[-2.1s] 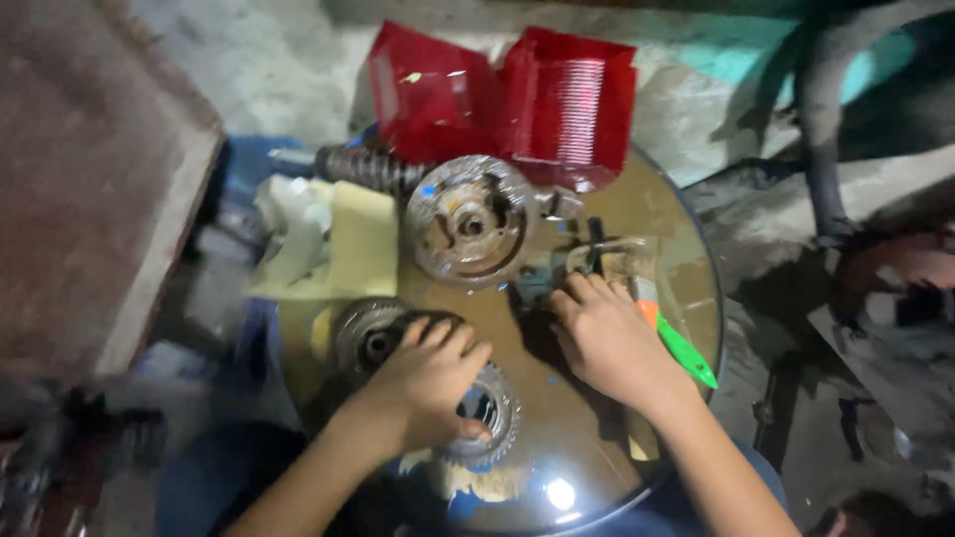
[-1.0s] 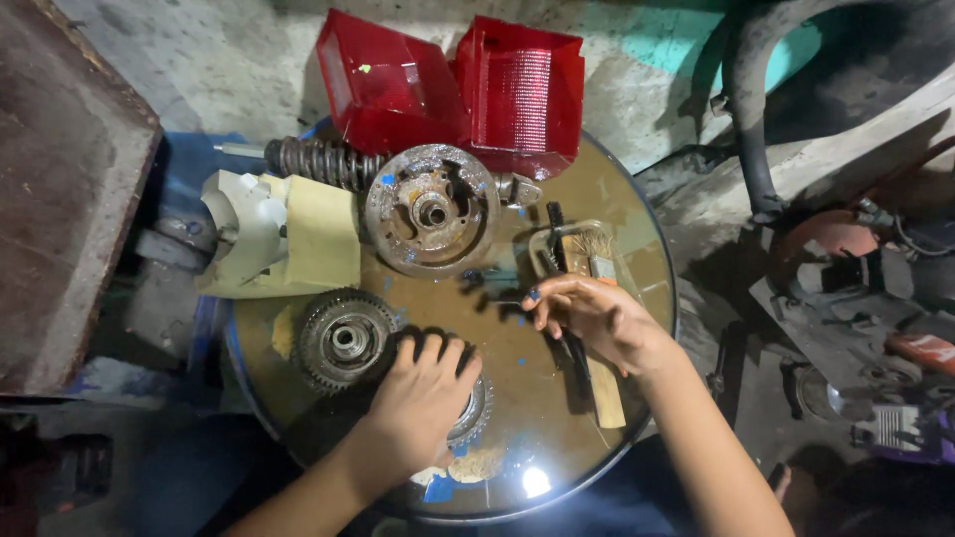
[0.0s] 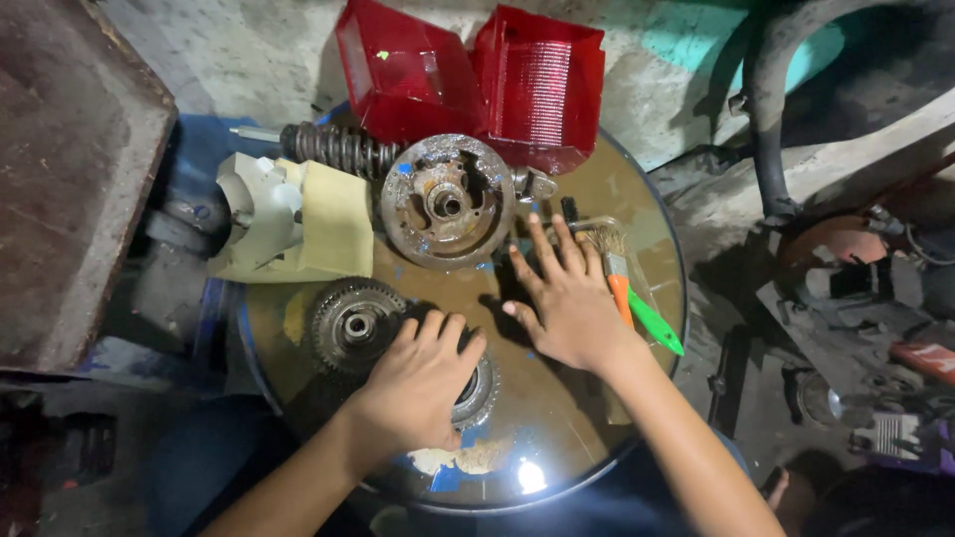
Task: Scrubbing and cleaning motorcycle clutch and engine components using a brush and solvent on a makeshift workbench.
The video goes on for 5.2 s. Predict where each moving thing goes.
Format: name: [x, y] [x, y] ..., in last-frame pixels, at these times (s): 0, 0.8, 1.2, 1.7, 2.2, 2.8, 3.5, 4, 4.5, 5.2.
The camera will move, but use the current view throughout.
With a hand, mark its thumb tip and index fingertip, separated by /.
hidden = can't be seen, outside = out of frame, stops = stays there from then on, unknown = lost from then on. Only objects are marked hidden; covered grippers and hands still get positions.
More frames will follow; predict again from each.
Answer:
dark steel ring gear: [452, 386] [452, 386] [448, 383] [459, 306] [462, 290] [453, 287] [457, 293] [448, 294] [441, 293] [439, 293]
left hand: [453, 447]/[475, 344] [450, 442]/[471, 343] [450, 443]/[470, 333] [479, 367]/[476, 255] [437, 245]/[494, 271] [420, 233]/[480, 265] [432, 240]/[477, 271] [420, 243]/[468, 273] [408, 241]/[459, 278] [402, 238]/[457, 281]
right hand: [507, 304]/[510, 248] [491, 293]/[489, 243] [531, 298]/[550, 242] [597, 311]/[613, 277] [597, 332]/[605, 306] [593, 328]/[607, 303] [584, 307]/[575, 295] [586, 306]/[595, 295] [582, 292]/[568, 293] [568, 323]/[582, 310]

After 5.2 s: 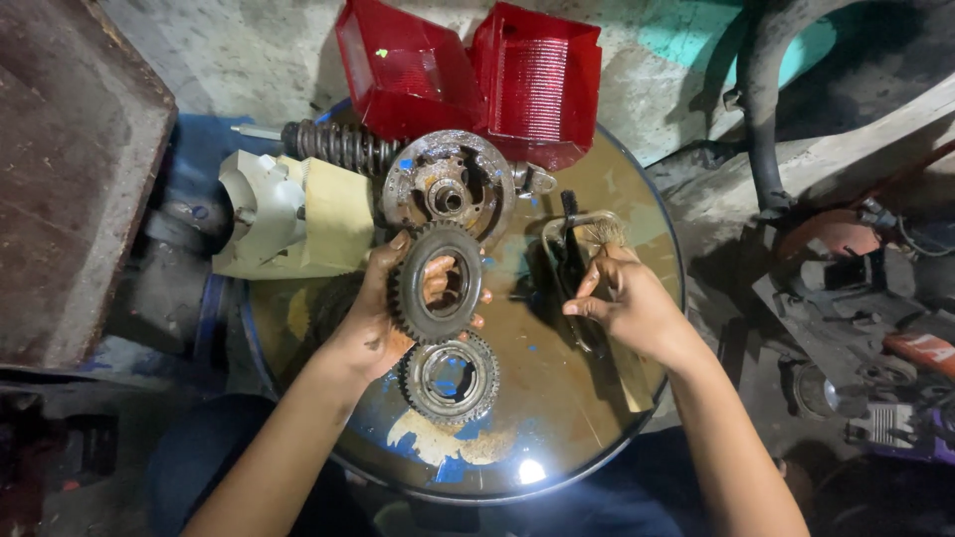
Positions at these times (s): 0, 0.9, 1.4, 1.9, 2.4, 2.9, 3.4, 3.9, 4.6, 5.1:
dark steel ring gear: [440, 283] [437, 282] [442, 280] [438, 281] [430, 277] [415, 272] [423, 269] [426, 272] [430, 271] [455, 232]
small black scrub brush: [585, 316] [587, 304] [597, 284] [517, 318] [518, 321] [521, 304] [501, 331] [520, 314] [513, 331] [531, 297]
left hand: [403, 229]/[457, 272] [402, 230]/[461, 258] [402, 231]/[462, 261] [391, 226]/[474, 234] [376, 242]/[457, 229] [359, 239]/[430, 216] [368, 242]/[446, 225] [373, 246]/[452, 228] [377, 241]/[450, 225] [387, 208]/[458, 188]
right hand: [567, 314]/[581, 300] [582, 313]/[585, 302] [606, 312]/[632, 312] [556, 325]/[552, 326] [530, 330]/[530, 334] [548, 322]/[533, 306] [519, 347]/[510, 328] [541, 335]/[531, 315] [524, 347]/[521, 334] [549, 319]/[544, 301]

